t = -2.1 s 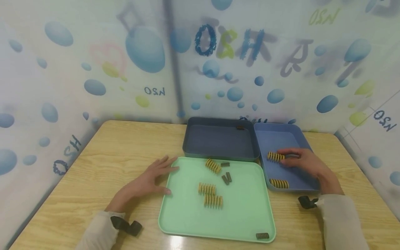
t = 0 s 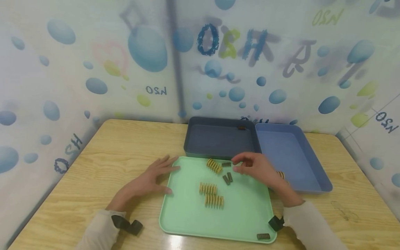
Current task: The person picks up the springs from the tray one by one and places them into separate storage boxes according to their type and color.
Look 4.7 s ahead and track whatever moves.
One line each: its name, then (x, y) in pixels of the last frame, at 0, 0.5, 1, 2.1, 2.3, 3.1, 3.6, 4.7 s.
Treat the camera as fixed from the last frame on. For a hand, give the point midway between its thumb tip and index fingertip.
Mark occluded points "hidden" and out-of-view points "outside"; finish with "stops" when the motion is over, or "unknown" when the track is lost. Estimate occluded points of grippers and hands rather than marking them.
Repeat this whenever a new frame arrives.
small brown spring: (230, 177) (230, 177) (230, 178) (232, 179) (232, 179) (233, 172) (233, 157) (226, 140)
right hand: (230, 166) (225, 177) (225, 178) (226, 181) (226, 181) (227, 174) (227, 159) (220, 142)

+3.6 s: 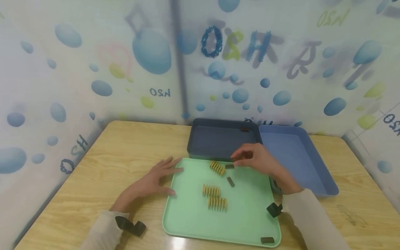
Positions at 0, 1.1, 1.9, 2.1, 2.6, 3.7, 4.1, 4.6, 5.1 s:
small brown spring: (236, 159) (230, 142) (228, 142) (228, 142) (228, 142) (224, 151) stops
right hand: (230, 161) (224, 144) (222, 144) (223, 143) (223, 143) (228, 136) (230, 139) (229, 155) (230, 173)

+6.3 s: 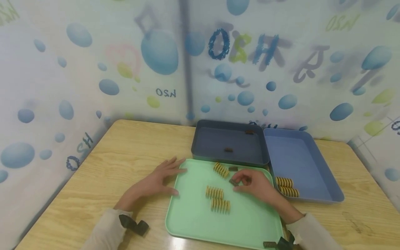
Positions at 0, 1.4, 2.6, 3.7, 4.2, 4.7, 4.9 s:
small brown spring: (234, 183) (233, 183) (233, 174) (227, 140) (227, 137) stops
right hand: (229, 184) (231, 184) (233, 176) (225, 141) (225, 138) stops

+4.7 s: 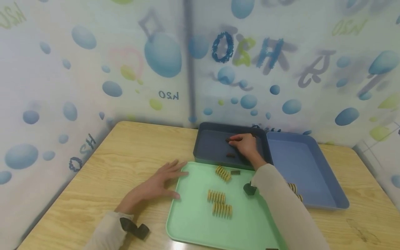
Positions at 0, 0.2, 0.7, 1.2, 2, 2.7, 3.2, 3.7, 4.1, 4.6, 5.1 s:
small brown spring: (235, 172) (235, 172) (235, 172) (235, 172) (235, 172) (235, 172) (235, 172) (236, 174) (236, 177) (237, 181) (237, 183)
right hand: (227, 140) (227, 140) (230, 138) (231, 138) (235, 140) (234, 170) (230, 177) (231, 177) (230, 178) (232, 181) (232, 185)

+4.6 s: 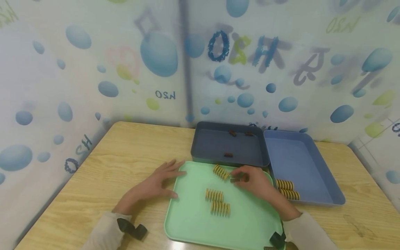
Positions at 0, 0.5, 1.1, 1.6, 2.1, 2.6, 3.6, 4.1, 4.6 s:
small brown spring: (235, 180) (235, 182) (235, 182) (234, 182) (233, 177) (229, 161) (224, 145) (222, 143) (222, 142)
right hand: (229, 180) (230, 183) (230, 184) (229, 184) (228, 179) (225, 163) (219, 147) (217, 145) (217, 143)

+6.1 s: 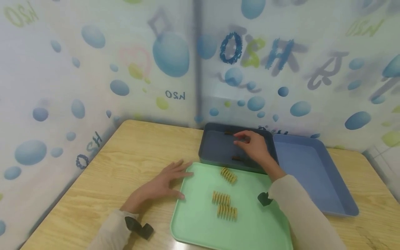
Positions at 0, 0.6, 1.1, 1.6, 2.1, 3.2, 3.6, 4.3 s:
right hand: (231, 140) (239, 152) (244, 165) (235, 172) (231, 174) (228, 179) (227, 180) (226, 181)

